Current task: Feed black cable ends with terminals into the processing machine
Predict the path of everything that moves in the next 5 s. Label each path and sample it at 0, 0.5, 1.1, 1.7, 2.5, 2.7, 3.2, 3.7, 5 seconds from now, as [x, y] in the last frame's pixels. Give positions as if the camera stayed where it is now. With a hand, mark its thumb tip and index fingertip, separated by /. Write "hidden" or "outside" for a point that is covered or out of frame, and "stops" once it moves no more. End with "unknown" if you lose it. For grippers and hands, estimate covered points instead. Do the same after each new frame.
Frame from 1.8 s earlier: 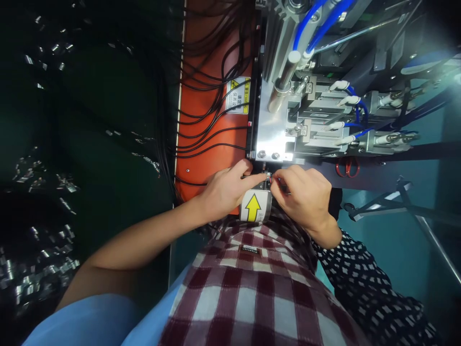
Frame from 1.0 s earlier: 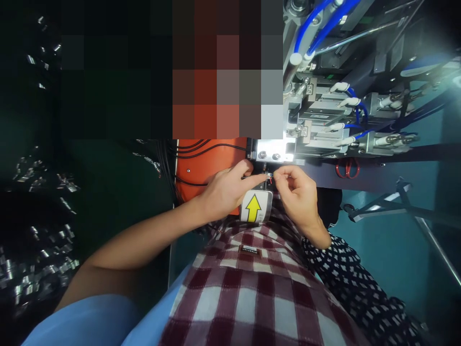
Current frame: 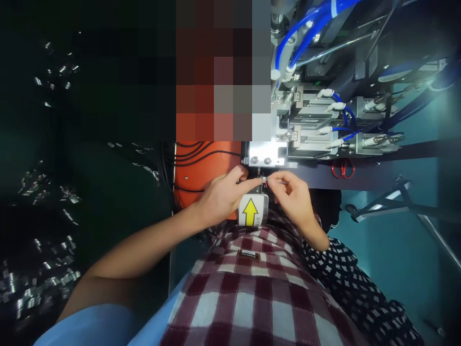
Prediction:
left hand: [251, 188]/[261, 179] [246, 186]/[254, 181] [245, 186]/[254, 181] [245, 184]/[255, 181] [250, 187]/[253, 186] [250, 186]/[252, 184] [245, 184]/[255, 182] [244, 181]/[254, 182] [244, 182]/[251, 180]
right hand: [270, 180]/[269, 183] [273, 176]/[271, 182] [271, 177]/[268, 180] [275, 176]/[272, 178] [263, 179]/[264, 176] [265, 177]/[265, 180] [270, 176]/[269, 181] [264, 188]/[265, 191] [268, 175]/[270, 183]

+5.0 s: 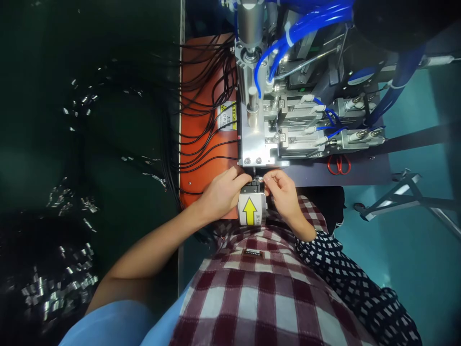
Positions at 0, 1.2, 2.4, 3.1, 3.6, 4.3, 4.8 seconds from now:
black cable with stripped wire ends: [193, 193] [205, 194] [205, 202] [185, 227] [184, 226] [178, 226] [178, 228]
left hand: [242, 183]/[249, 181] [237, 190]/[244, 182] [248, 191]/[257, 181] [238, 193]/[248, 180] [238, 193]/[247, 181] [224, 203]/[216, 182] [224, 200]/[217, 179]

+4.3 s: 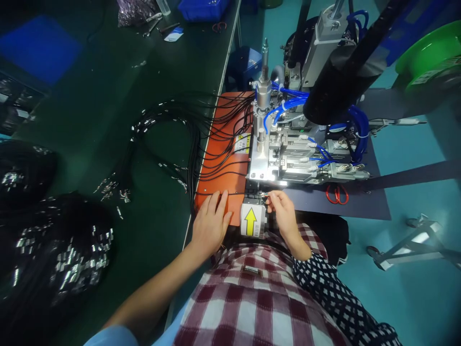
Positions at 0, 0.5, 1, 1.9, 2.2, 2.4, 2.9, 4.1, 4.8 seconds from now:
black cable with stripped wire ends: [210, 194] [211, 191] [221, 179] stops
black cable with stripped wire ends: hidden hidden hidden hidden hidden [223, 211] [217, 194] [218, 200] [216, 201]
left hand: [229, 211]/[226, 192] [229, 208]/[227, 189] [229, 205]/[228, 187] [202, 221]/[201, 229] [206, 226]/[201, 231] [219, 211]/[224, 213] [252, 218]/[255, 220] [267, 211]/[272, 215] [262, 207]/[267, 213]
right hand: [271, 193]/[269, 197] [266, 190]/[267, 197] [286, 198]/[284, 201] [298, 202]/[297, 204] [298, 204]/[297, 206] [292, 205]/[291, 206] [273, 219]/[275, 212] [280, 211]/[277, 219] [277, 218]/[272, 208]

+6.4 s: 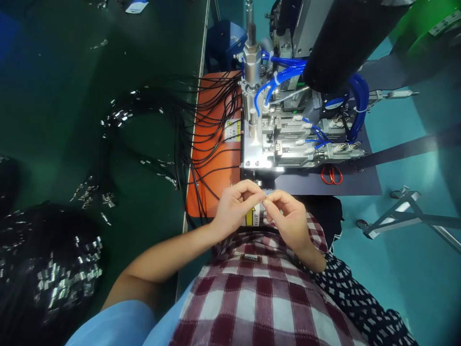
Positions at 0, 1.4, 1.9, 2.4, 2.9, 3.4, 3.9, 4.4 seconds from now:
left hand: [267, 193]/[262, 200] [264, 192]/[260, 200] [265, 192]/[261, 200] [267, 193]/[261, 200] [263, 189]/[256, 196] [249, 186]/[253, 187] [247, 188]/[258, 181] [248, 187]/[256, 181]
right hand: [263, 200]/[267, 208] [264, 196]/[263, 194] [266, 193]/[266, 197] [264, 193]/[263, 196] [263, 192]/[264, 199] [265, 182]/[268, 188] [261, 180]/[265, 186] [262, 180]/[264, 186]

